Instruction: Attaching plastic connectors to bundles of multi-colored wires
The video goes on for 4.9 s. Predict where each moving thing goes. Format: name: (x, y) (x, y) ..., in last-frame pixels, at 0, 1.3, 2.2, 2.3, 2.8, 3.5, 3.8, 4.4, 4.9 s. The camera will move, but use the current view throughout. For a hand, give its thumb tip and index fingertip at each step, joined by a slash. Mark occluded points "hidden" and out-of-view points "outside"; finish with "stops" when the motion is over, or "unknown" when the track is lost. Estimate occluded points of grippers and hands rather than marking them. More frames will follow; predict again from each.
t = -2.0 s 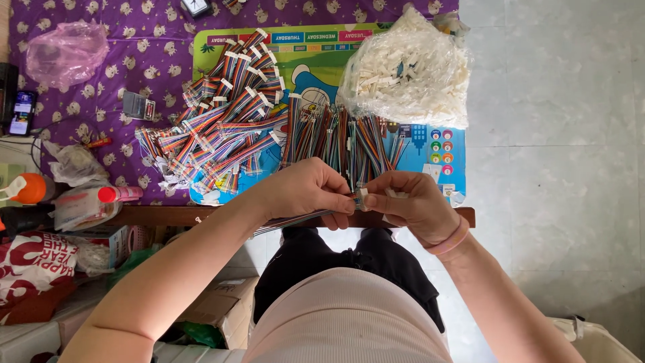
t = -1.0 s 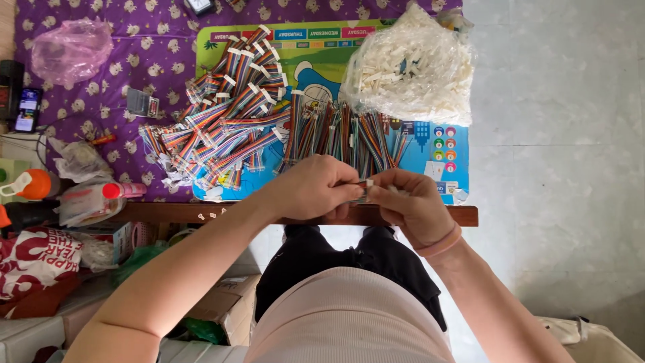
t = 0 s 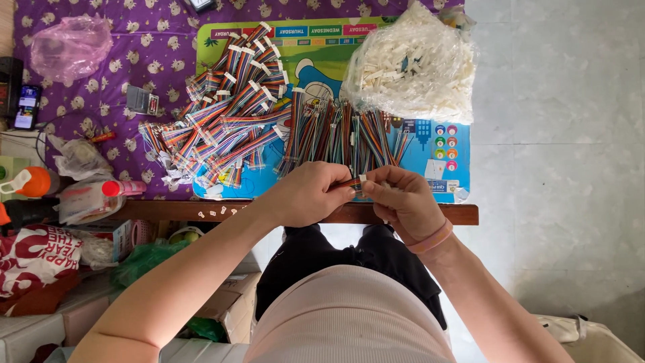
multi-colored ribbon wire bundle: (348, 185) (373, 146) (348, 150) (345, 147) (352, 188) (344, 188) (330, 184) (320, 198) (318, 194)
white plastic connector: (363, 182) hidden hidden hidden (332, 234) (314, 227) (301, 216) (274, 217) hidden
white plastic connector: hidden hidden hidden hidden hidden hidden (377, 152) (373, 178) (377, 181)
handful of white plastic connectors: hidden (398, 210) hidden hidden hidden hidden (397, 165) (399, 177) (392, 208)
left hand: (351, 190)/(346, 202) (375, 175)/(368, 183) (347, 121)/(358, 124) (332, 99)/(347, 98) (375, 158)/(379, 163) (375, 155)/(379, 156) (364, 155)/(370, 154) (368, 187)/(368, 189) (365, 195)/(364, 197)
right hand: (362, 185)/(361, 185) (394, 190)/(390, 202) (366, 199)/(368, 206) (365, 200)/(367, 211) (379, 127)/(361, 137) (378, 131)/(369, 132) (400, 141)/(373, 123) (374, 182)/(364, 172) (385, 184)/(371, 174)

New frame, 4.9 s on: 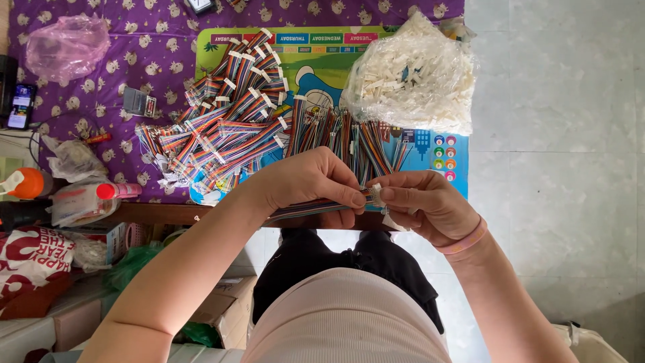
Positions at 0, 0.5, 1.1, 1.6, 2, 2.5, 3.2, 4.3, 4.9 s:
multi-colored ribbon wire bundle: (317, 207) (313, 211) (312, 213) (308, 217) (310, 215) (307, 212) (354, 206) (351, 203) (347, 198)
white plastic connector: (377, 194) (376, 197) (373, 204) (372, 202) (372, 200) (364, 201) (367, 203) (369, 200) (366, 196)
handful of white plastic connectors: (391, 221) (388, 221) (390, 223) (387, 220) (402, 198) (397, 202) (398, 204) (398, 202) (394, 199)
left hand: (365, 209)/(364, 210) (362, 210)/(363, 212) (356, 214)/(361, 217) (358, 215)/(361, 218) (361, 214)/(362, 215) (355, 211)/(357, 212) (351, 207)/(350, 220) (351, 203)/(344, 221) (356, 203)/(347, 217)
right hand: (384, 197)/(371, 186) (380, 202)/(370, 188) (377, 211)/(371, 201) (377, 207)/(371, 200) (374, 208)/(370, 199) (366, 209)/(366, 203) (368, 211)/(368, 205) (370, 207)/(370, 201) (366, 203)/(366, 198)

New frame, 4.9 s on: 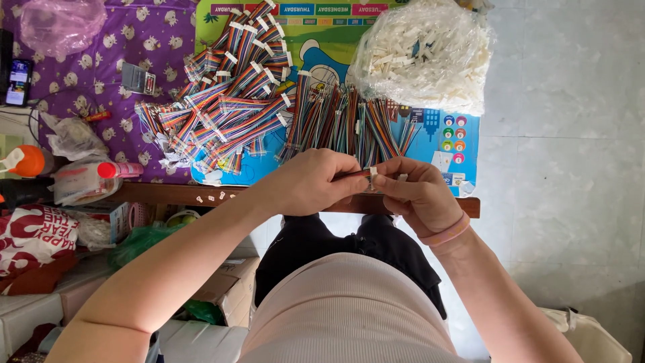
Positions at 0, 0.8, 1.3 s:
multi-colored ribbon wire bundle: (353, 176) (348, 175) (342, 168)
handful of white plastic connectors: (402, 178) (394, 181) (394, 197)
left hand: (363, 181)/(353, 196) (358, 184)/(338, 196) (355, 172)/(353, 173)

